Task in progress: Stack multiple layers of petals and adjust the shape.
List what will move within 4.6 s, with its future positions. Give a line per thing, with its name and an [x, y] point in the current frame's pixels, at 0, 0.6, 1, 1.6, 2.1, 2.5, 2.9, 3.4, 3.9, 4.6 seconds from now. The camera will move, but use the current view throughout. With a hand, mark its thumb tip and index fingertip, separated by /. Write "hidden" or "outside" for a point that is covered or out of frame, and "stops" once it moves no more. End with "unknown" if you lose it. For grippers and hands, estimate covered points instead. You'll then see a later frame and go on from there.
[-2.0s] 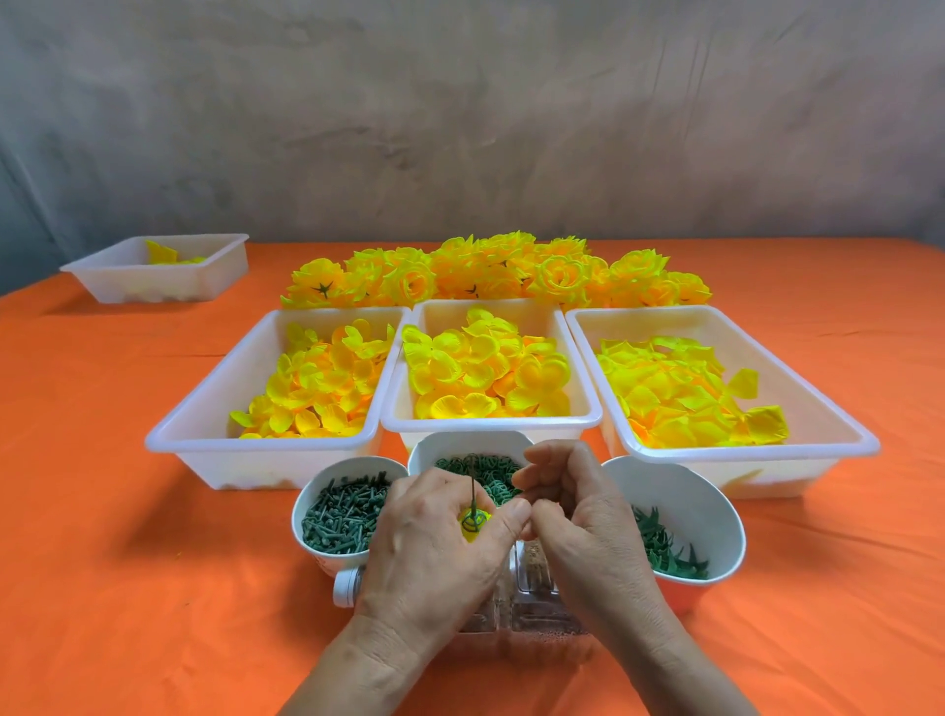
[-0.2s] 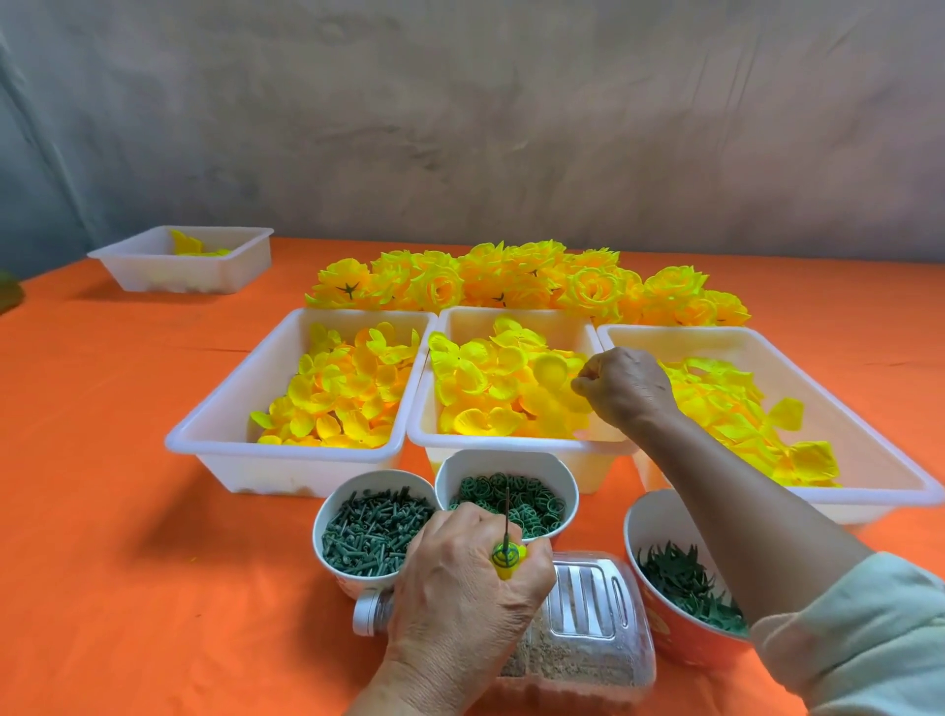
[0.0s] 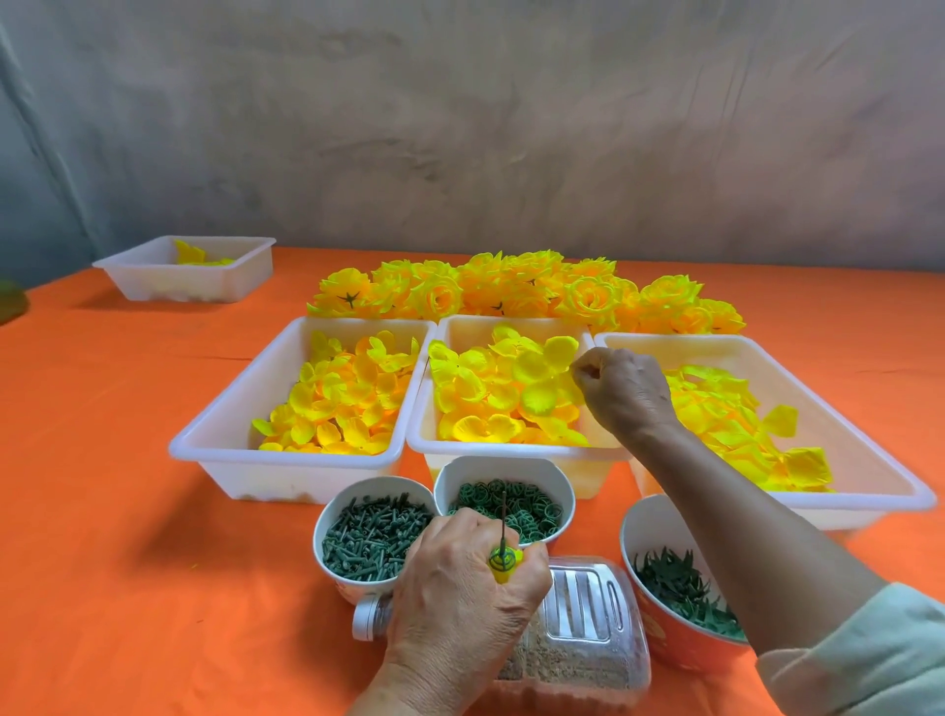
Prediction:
yellow rounded petal layer: [549, 376] [544, 392] [533, 427] [503, 420] [500, 430] [513, 449] [506, 474] [510, 483] [510, 489] [508, 497]
left hand: [627, 557]/[592, 563] [546, 546]/[516, 557] [567, 562]/[528, 550] [451, 361]/[501, 432] [474, 421]/[462, 375] [495, 427]/[508, 364] [503, 472]/[510, 430] [508, 479]/[511, 432] [508, 490]/[516, 442] [506, 509]/[513, 453]
right hand: [580, 366]/[571, 370] [551, 402]/[581, 385] [536, 427]/[538, 420] [528, 413]/[525, 409] [590, 472]/[556, 399] [517, 432]/[546, 373] [503, 470]/[524, 385] [512, 468]/[531, 401] [515, 476]/[534, 412] [512, 483]/[533, 420]

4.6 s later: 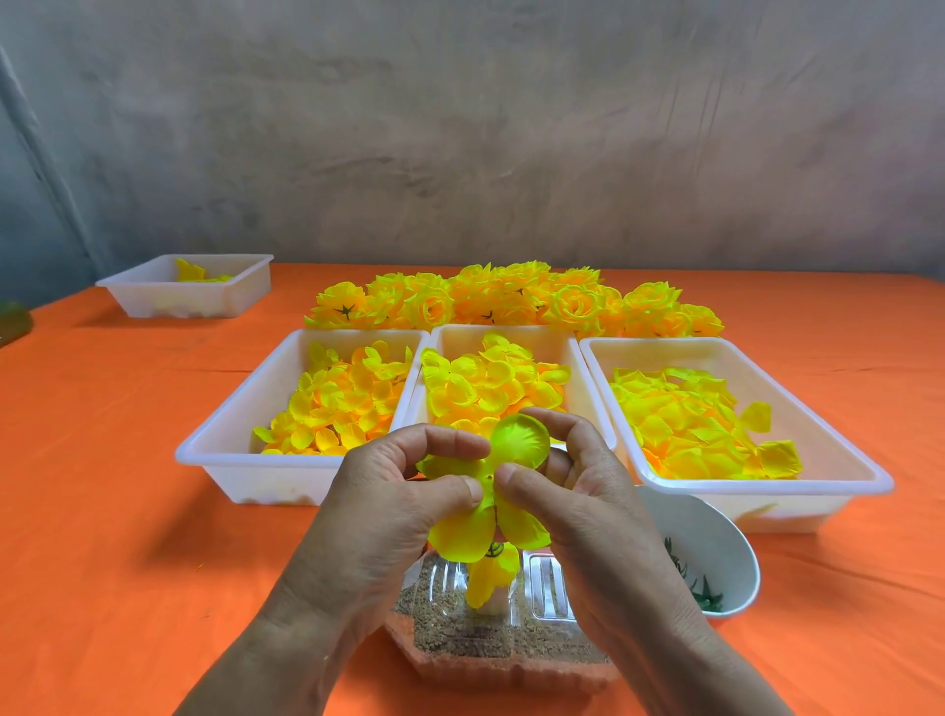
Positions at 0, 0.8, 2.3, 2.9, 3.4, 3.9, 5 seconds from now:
yellow rounded petal layer: [489, 483] [491, 486] [493, 497] [491, 539] [490, 553] [490, 554] [503, 556]
left hand: [486, 492]/[493, 443] [487, 497]/[497, 446] [491, 502]/[493, 457] [491, 534]/[502, 493] [485, 543]/[505, 507] [480, 548]/[500, 513] [546, 554]/[541, 549]
right hand: [493, 471]/[511, 414] [496, 477]/[510, 421] [496, 479]/[509, 431] [497, 515]/[508, 466] [504, 525]/[514, 480] [505, 532]/[513, 495] [586, 479]/[566, 474]

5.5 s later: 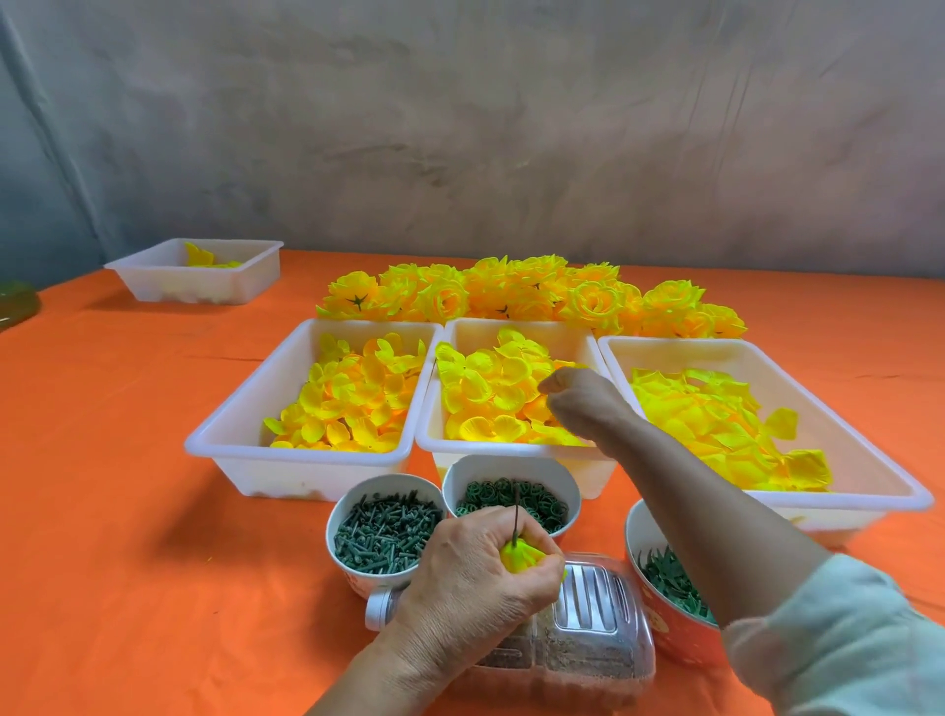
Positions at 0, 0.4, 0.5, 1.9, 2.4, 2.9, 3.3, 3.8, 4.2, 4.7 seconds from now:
yellow rounded petal layer: [521, 557] [513, 549] [511, 550] [521, 563] [520, 564] [520, 564] [521, 562] [521, 578] [522, 592] [523, 612]
yellow rounded petal layer: hidden hidden hidden [521, 453] [524, 459] [510, 474] [512, 488] [508, 508] [512, 520] [511, 543]
left hand: [563, 560]/[554, 555] [559, 558]/[546, 544] [559, 557]/[544, 542] [547, 544]/[529, 566] [552, 545]/[519, 574] [548, 549]/[524, 560] [552, 540]/[516, 569] [551, 545]/[509, 561] [572, 588]/[563, 541] [461, 481]/[475, 480]
right hand: [560, 407]/[535, 390] [521, 402]/[518, 403] [528, 397]/[523, 401] [522, 466]/[512, 477] [539, 481]/[513, 494] [527, 493]/[502, 500] [531, 499]/[503, 506] [550, 518]/[512, 462] [542, 527]/[517, 496] [546, 547]/[524, 489]

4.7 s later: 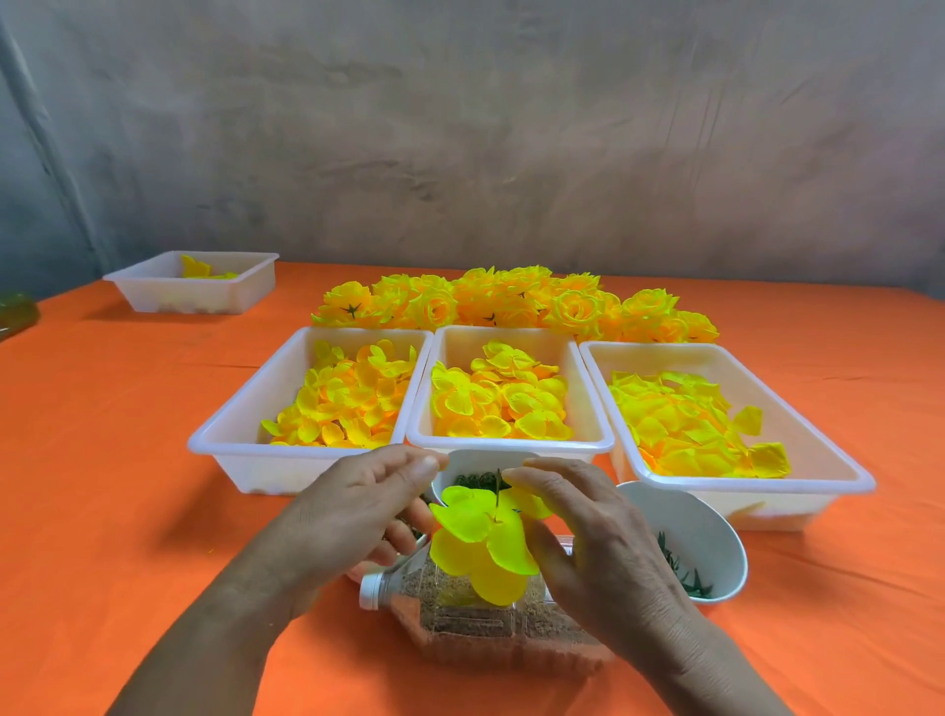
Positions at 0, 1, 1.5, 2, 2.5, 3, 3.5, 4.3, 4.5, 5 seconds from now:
yellow rounded petal layer: [492, 521] [496, 521] [496, 521] [503, 544] [500, 550] [502, 549] [510, 560] [511, 554] stops
left hand: [446, 462]/[459, 464] [484, 472]/[496, 489] [471, 463]/[479, 429] [502, 541]/[513, 518] [525, 533]/[523, 521] [535, 528]/[531, 479] [572, 548]/[547, 546] [563, 541]/[542, 539] stops
right hand: [523, 524]/[503, 472] [522, 505]/[525, 459] [521, 495]/[515, 463] [519, 503]/[513, 466] [514, 510]/[513, 475] [553, 474]/[542, 464] [623, 428]/[604, 415] [655, 384]/[665, 373] [660, 406]/[666, 401] [685, 343]/[685, 329]

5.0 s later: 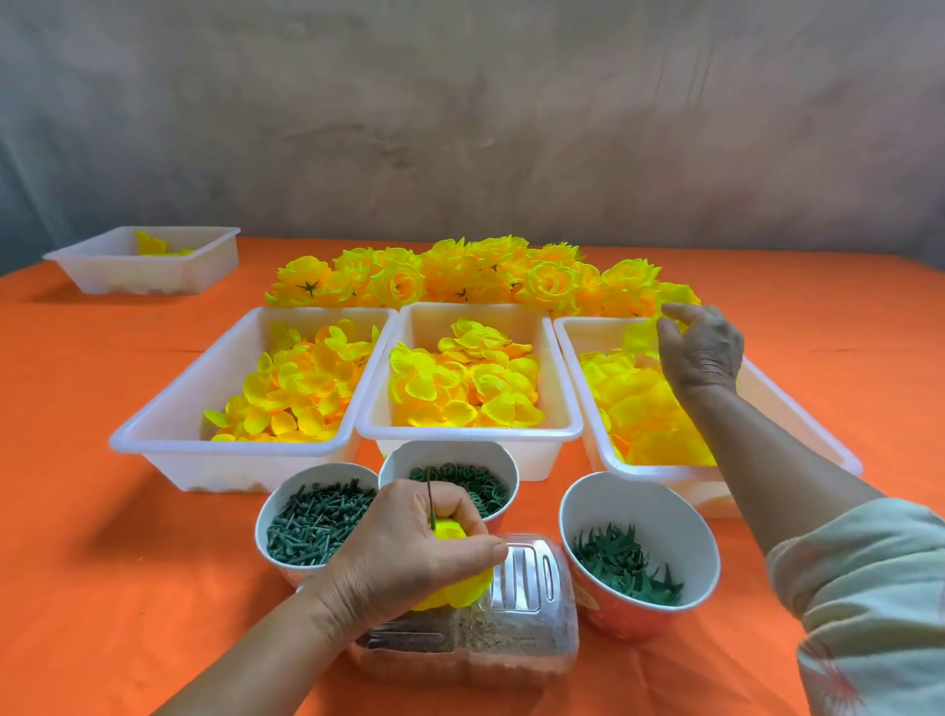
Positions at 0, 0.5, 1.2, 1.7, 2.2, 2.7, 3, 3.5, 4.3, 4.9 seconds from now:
yellow rounded petal layer: [450, 564] [450, 571] [447, 576] [444, 578] [444, 580] [446, 577] [445, 577] [436, 602] [430, 597] [390, 635]
yellow pointed petal layer: [659, 322] [573, 375] [499, 422] [450, 436] [429, 450] [433, 447] [432, 447] [413, 499] [441, 520] [437, 524]
left hand: [510, 547]/[487, 543] [511, 550]/[490, 552] [513, 551]/[490, 550] [507, 552]/[486, 553] [503, 536]/[482, 544] [506, 535]/[477, 556] [504, 535]/[484, 534] [477, 523]/[479, 514] [467, 569]/[466, 481] [355, 464]/[404, 421]
right hand: [664, 317]/[665, 302] [569, 374]/[576, 327] [486, 433]/[528, 358] [452, 448]/[478, 357] [439, 461]/[453, 360] [447, 457]/[463, 360] [443, 459]/[453, 361] [452, 522]/[396, 491] [509, 545]/[468, 468] [504, 499]/[490, 484]

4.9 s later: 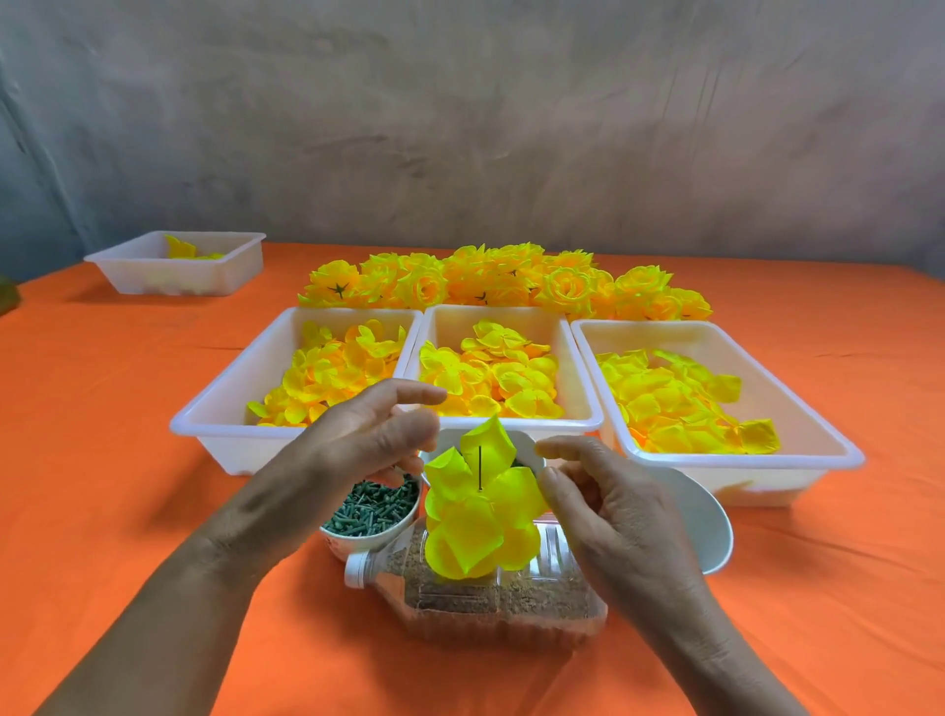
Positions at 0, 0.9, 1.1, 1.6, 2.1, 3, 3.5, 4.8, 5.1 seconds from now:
yellow pointed petal layer: [481, 495] [478, 506] [478, 506] [474, 501] [473, 516] [486, 519] [493, 531] [490, 516] [491, 516]
yellow pointed petal layer: hidden hidden hidden hidden hidden hidden hidden [638, 359] [667, 308]
left hand: [432, 429]/[457, 401] [438, 484]/[452, 458] [440, 473]/[451, 449] [474, 439]/[473, 421] [474, 471]/[476, 448] [540, 518]/[533, 487] [539, 544]/[532, 508] [525, 524]/[512, 512] [525, 524]/[511, 511]
right hand: [541, 474]/[529, 460] [511, 477]/[503, 447] [513, 475]/[501, 452] [504, 480]/[501, 497] [492, 506]/[480, 497] [549, 447]/[531, 450] [540, 451]/[525, 461] [654, 339]/[655, 345] [677, 295]/[666, 305]

